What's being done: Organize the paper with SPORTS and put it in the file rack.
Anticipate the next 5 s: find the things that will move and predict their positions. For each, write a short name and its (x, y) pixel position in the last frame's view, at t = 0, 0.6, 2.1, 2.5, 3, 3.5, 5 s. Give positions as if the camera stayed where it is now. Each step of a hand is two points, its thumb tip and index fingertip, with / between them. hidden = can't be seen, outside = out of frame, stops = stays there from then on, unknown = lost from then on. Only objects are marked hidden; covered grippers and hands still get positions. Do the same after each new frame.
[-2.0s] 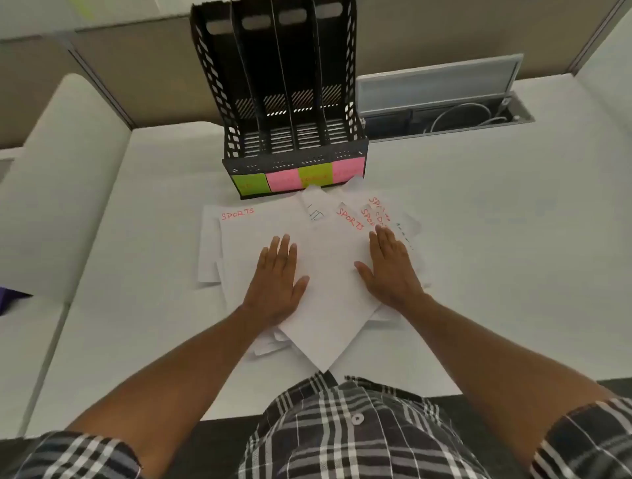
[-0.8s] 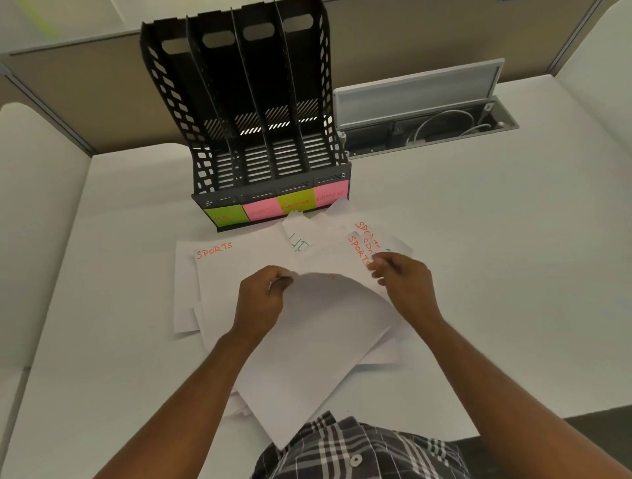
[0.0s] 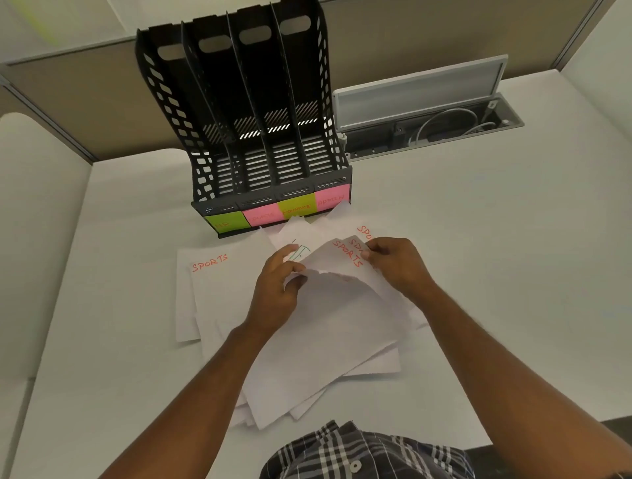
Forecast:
white papers marked SPORTS: (316, 331) (327, 328) (332, 316) (357, 256) (338, 203) (311, 252) (257, 318)
left hand: (302, 278)/(306, 270) (302, 269)/(303, 255) (297, 274)/(303, 269) (309, 217)/(312, 215) (274, 192)/(274, 191) (207, 316)/(183, 312) (211, 317)/(192, 291)
right hand: (364, 251)/(360, 253) (361, 252)/(355, 253) (421, 167)/(412, 164) (406, 126)/(396, 123) (385, 218)/(374, 192) (335, 248)/(337, 244) (282, 274)/(294, 254)

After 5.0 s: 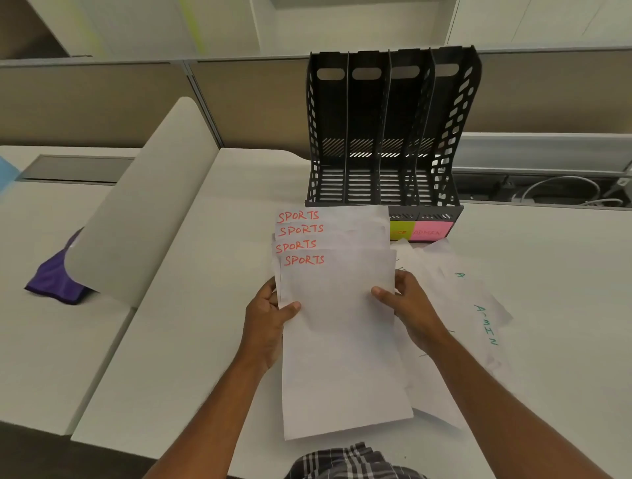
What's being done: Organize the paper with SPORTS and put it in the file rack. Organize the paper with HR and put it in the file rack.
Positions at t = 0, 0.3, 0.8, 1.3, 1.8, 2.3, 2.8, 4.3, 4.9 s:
white papers marked SPORTS: (341, 321) (343, 321) (347, 310) (386, 215) (376, 276) (375, 211) (355, 116) (356, 158) (356, 158)
white papers marked HR: (430, 380) (430, 380) (430, 380) (430, 380) (430, 380) (430, 380) (430, 380) (406, 350) (403, 361)
left hand: (301, 306)/(292, 277) (302, 316)/(296, 275) (307, 292)/(309, 274) (346, 249)/(334, 228) (349, 297)/(337, 271) (337, 181)/(338, 172) (338, 126)/(358, 139) (337, 330)/(326, 306) (292, 349)/(306, 335)
right hand: (373, 288)/(385, 273) (374, 290)/(376, 274) (378, 282)/(375, 276) (410, 249)/(415, 238) (393, 286)/(408, 266) (403, 256)/(390, 236) (388, 163)/(389, 143) (461, 345)/(478, 332) (468, 349)/(467, 343)

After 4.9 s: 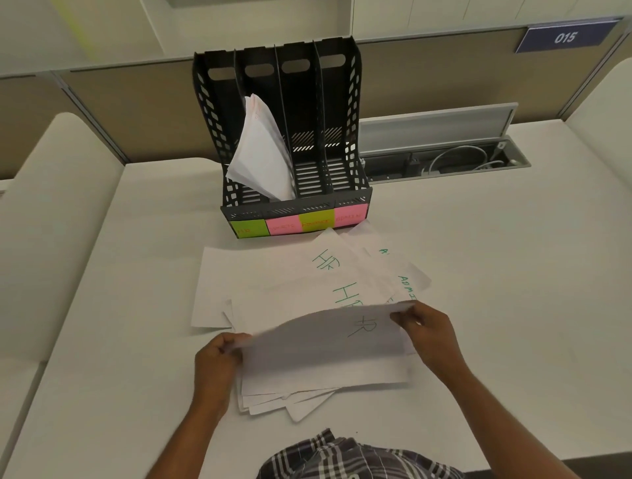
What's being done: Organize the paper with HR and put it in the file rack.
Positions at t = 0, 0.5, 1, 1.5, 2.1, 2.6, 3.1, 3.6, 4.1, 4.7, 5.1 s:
white papers marked HR: (324, 346) (315, 352) (319, 356) (309, 368) (309, 364) (313, 354) (321, 349) (322, 348) (327, 344) (327, 341) (325, 349)
left hand: (233, 360)/(242, 342) (315, 316)/(315, 277) (300, 305)/(306, 295) (268, 319)/(281, 312) (255, 322)/(278, 307) (266, 314)/(278, 305) (274, 308)/(281, 301) (278, 307)/(284, 298) (288, 297)/(297, 287) (291, 297)/(297, 295) (288, 309)/(288, 305)
right hand: (394, 318)/(391, 312) (372, 327)/(375, 320) (380, 333)/(373, 326) (396, 305)/(384, 284) (378, 289)/(379, 270) (392, 298)/(392, 287) (410, 290)/(402, 285) (397, 293)/(391, 284) (396, 305)/(387, 294) (381, 310)/(373, 303) (402, 295)/(387, 283)

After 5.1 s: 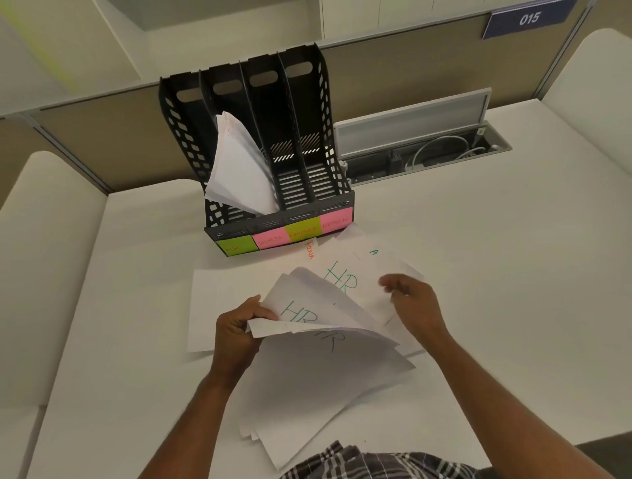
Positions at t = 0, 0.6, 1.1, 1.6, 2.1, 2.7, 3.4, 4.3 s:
white papers marked HR: (314, 367) (312, 363) (312, 363) (316, 360) (313, 345) (307, 259) (317, 277) (323, 316)
left hand: (281, 325)/(280, 321) (279, 321)/(278, 321) (276, 319)/(278, 317) (281, 318)/(281, 315) (266, 304)/(266, 308) (277, 287)/(266, 265) (258, 289)/(270, 300) (256, 306)/(235, 279)
right hand: (395, 296)/(379, 286) (374, 272)/(370, 261) (376, 284)/(373, 277) (370, 299)/(369, 303) (406, 269)/(369, 274) (352, 258)/(354, 260) (351, 264)/(352, 263) (369, 289)/(363, 283)

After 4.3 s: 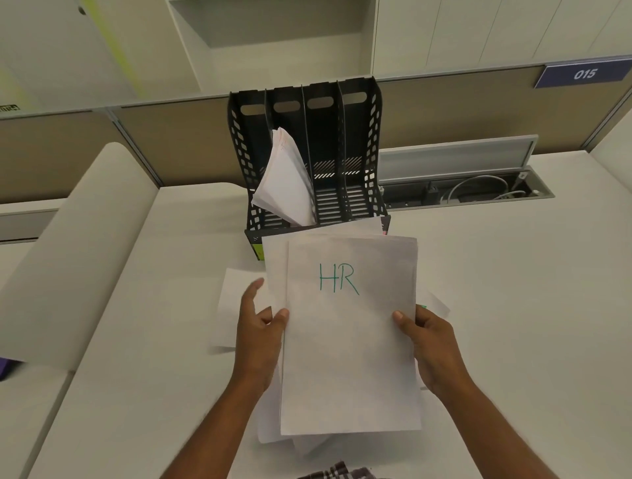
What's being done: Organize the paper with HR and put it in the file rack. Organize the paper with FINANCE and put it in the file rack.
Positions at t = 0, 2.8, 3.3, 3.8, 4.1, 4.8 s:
white papers marked HR: (348, 331) (211, 180) (243, 149) (267, 180) (246, 178) (246, 178)
white papers marked FINANCE: (272, 420) (272, 420) (272, 420) (272, 420) (272, 420) (319, 372)
right hand: (396, 313)/(391, 305) (242, 218)/(242, 214) (252, 204)/(253, 201) (283, 218)/(278, 226) (362, 291)/(354, 293) (387, 344)/(385, 337)

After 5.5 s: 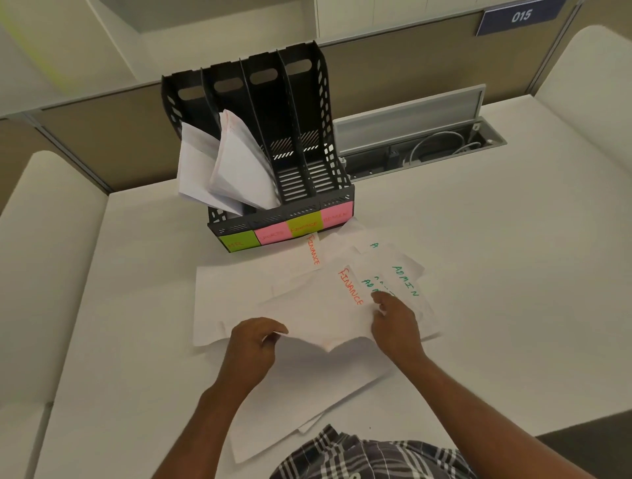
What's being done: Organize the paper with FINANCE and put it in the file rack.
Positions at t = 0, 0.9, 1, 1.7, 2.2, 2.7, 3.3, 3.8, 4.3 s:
white papers marked FINANCE: (306, 380) (303, 382) (302, 381) (302, 370) (310, 363) (312, 365) (308, 363) (298, 359) (256, 273)
left hand: (271, 338)/(286, 334) (258, 349)/(274, 342) (258, 348)/(275, 341) (278, 266)/(285, 247) (308, 259)/(305, 233) (302, 264)/(296, 250) (284, 273)/(282, 276) (248, 240)/(247, 241) (242, 205)/(251, 174)
right hand: (375, 312)/(372, 297) (377, 308)/(390, 289) (374, 306)/(392, 285) (363, 331)/(364, 333) (364, 337)/(358, 331) (364, 335)/(359, 331) (362, 335)/(358, 331) (359, 335)/(361, 336) (356, 330)/(353, 320)

